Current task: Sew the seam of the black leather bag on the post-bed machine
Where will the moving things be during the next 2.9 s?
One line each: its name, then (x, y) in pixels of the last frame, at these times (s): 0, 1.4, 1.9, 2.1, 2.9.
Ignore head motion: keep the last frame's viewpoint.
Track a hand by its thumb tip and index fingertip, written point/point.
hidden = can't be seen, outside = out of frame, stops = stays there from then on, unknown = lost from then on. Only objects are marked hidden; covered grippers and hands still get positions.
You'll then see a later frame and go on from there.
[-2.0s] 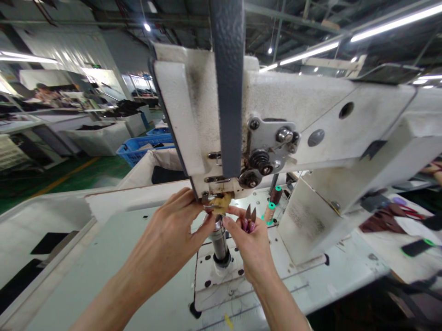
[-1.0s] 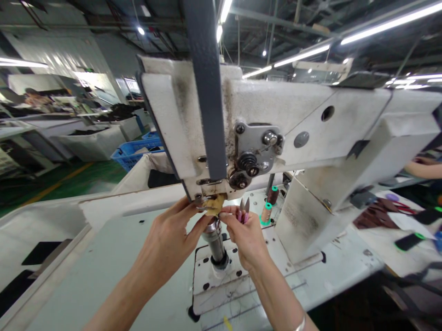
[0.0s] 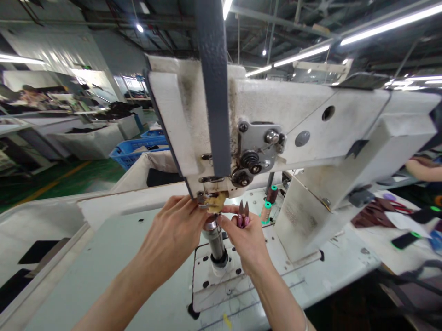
purple-handled thread snips: (242, 217) (282, 248) (230, 233) (222, 233) hidden
left hand: (205, 213)/(211, 215) (204, 248)/(215, 244) (197, 219)/(203, 219) (200, 215)/(205, 218) (200, 224)/(203, 229)
right hand: (220, 216)/(221, 211) (244, 247)/(240, 230) (197, 225)/(226, 176) (190, 220)/(216, 177) (401, 61)/(421, 71)

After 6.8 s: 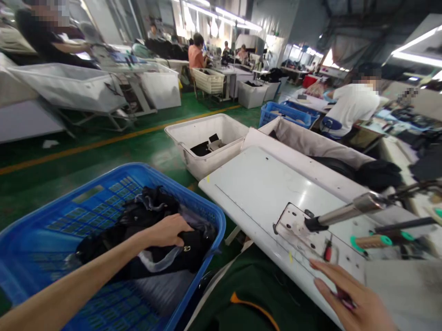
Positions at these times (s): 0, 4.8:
purple-handled thread snips: (345, 299) outside
black leather bag: (178, 248) (341, 209)
left hand: (191, 241)/(191, 233) (384, 185)/(361, 193)
right hand: (319, 290)/(310, 265) (419, 213)/(406, 217)

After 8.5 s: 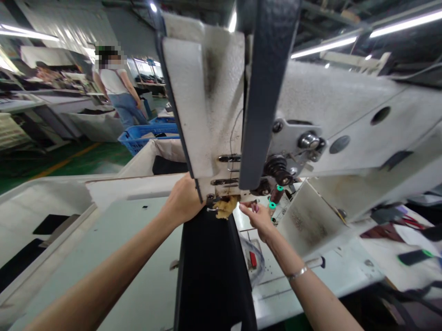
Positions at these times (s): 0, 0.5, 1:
purple-handled thread snips: (253, 208) (242, 217) (238, 223)
black leather bag: (214, 271) (221, 264) (225, 267)
right hand: (240, 206)/(240, 207) (237, 213)/(225, 203) (236, 211)/(226, 204)

